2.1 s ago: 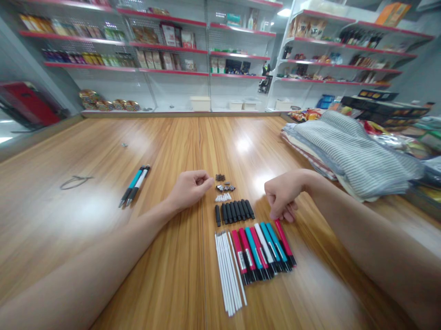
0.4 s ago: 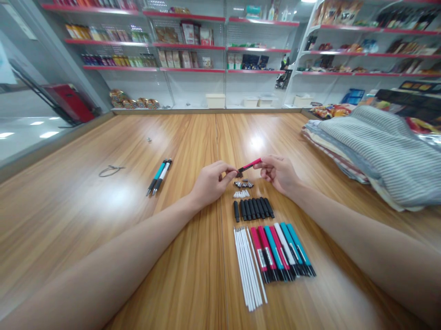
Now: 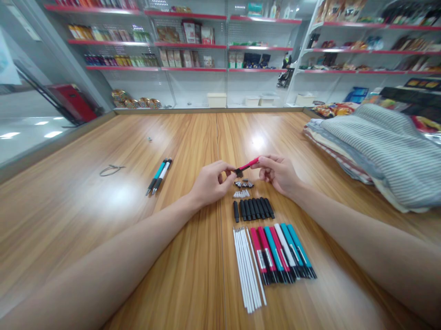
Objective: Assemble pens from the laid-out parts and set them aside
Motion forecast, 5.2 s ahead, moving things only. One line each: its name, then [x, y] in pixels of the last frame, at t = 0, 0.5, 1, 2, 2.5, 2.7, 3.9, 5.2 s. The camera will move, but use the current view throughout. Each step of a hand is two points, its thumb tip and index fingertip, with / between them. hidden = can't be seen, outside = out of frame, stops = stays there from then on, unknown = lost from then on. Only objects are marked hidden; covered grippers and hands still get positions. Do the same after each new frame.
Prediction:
red pen barrel: [249, 165] [247, 163] [246, 167] [230, 168] [229, 168] [229, 168] [229, 188] [229, 180]
left hand: [236, 176]/[236, 174] [234, 174]/[235, 175] [231, 174]/[230, 182] [229, 173]/[228, 177] [229, 172]/[232, 172] [233, 173]/[234, 171] [232, 197]/[229, 195] [237, 185]/[237, 183]
right hand: [261, 158]/[257, 162] [262, 158]/[253, 162] [256, 167]/[251, 162] [245, 186]/[244, 185] [246, 184]/[245, 183] [246, 182]/[246, 182] [251, 188]/[248, 189] [244, 186]/[244, 185]

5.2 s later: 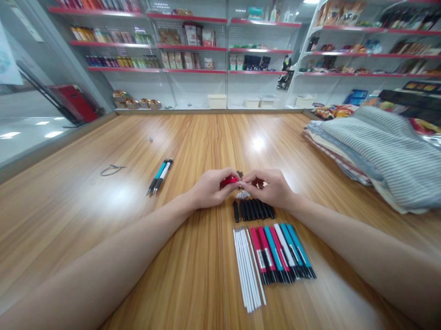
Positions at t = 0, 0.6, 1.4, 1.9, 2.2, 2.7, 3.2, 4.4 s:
red pen barrel: [229, 181] [229, 171] [234, 176] [237, 181] [238, 181] [237, 181] [229, 170] [230, 170]
left hand: [237, 185]/[237, 183] [233, 175]/[236, 177] [235, 180]/[240, 178] [238, 186]/[242, 180] [238, 186]/[242, 181] [239, 186]/[241, 183] [232, 175]/[232, 178] [232, 175]/[230, 178]
right hand: [244, 186]/[244, 185] [249, 179]/[251, 180] [249, 177]/[248, 176] [246, 183]/[244, 180] [246, 184]/[243, 180] [245, 186]/[244, 181] [245, 187]/[244, 183] [240, 239]/[245, 242]

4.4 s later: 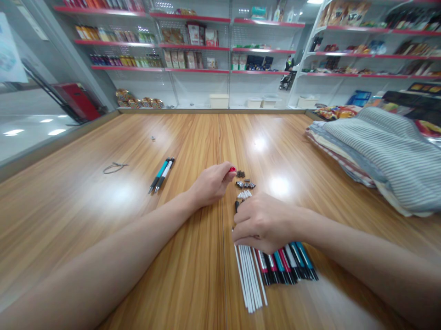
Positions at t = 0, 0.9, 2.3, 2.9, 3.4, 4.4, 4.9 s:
white ink refill: [240, 270] [211, 269] [239, 176] [246, 178] [245, 177] [246, 171] [242, 169]
left hand: [234, 174]/[232, 178] [234, 175]/[234, 176] [234, 175]/[229, 173] [239, 182]/[240, 181] [238, 183]/[241, 179] [237, 178]/[231, 183] [236, 175]/[230, 182]
right hand: [242, 239]/[246, 242] [228, 234]/[233, 234] [256, 183]/[255, 181] [253, 178]/[251, 174] [250, 178]/[248, 170] [257, 168]/[255, 168] [253, 173]/[252, 173]

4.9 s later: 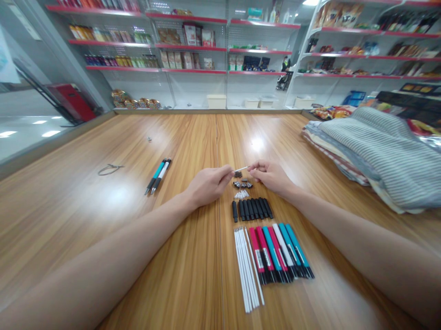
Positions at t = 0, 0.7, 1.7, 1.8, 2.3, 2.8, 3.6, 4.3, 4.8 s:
right hand: [250, 173]/[249, 173] [246, 176]/[245, 177] [255, 182]/[256, 183] [255, 180]/[256, 181] [256, 171]/[260, 176] [256, 168]/[258, 174] [250, 174]/[252, 181] [249, 176]/[253, 181] [249, 182]/[256, 183]

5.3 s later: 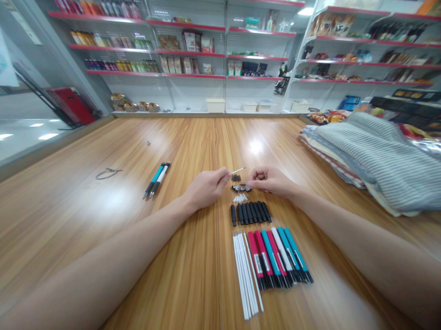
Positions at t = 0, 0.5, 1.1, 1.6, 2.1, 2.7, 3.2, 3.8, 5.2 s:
small metal spring: hidden hidden [252, 191] [248, 172] [245, 171] [245, 172] [248, 170] [247, 172] [244, 175]
right hand: [247, 185]/[251, 185] [247, 186]/[251, 185] [254, 192]/[257, 192] [249, 175]/[250, 176] [249, 176]/[241, 175] [249, 176]/[244, 176] [253, 169]/[251, 170] [252, 171]/[250, 172] [252, 176]/[259, 180]

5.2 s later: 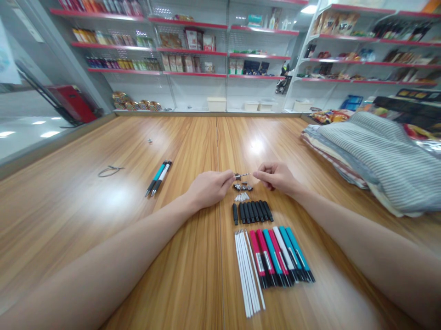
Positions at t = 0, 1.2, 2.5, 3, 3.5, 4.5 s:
black pen grip section: [269, 211] [280, 205] [255, 171] [251, 172] [243, 176] [241, 177]
right hand: [254, 175]/[261, 179] [271, 200]/[268, 192] [263, 167]/[259, 167] [259, 170]/[256, 169] [251, 179]/[247, 174] [250, 180]/[247, 178]

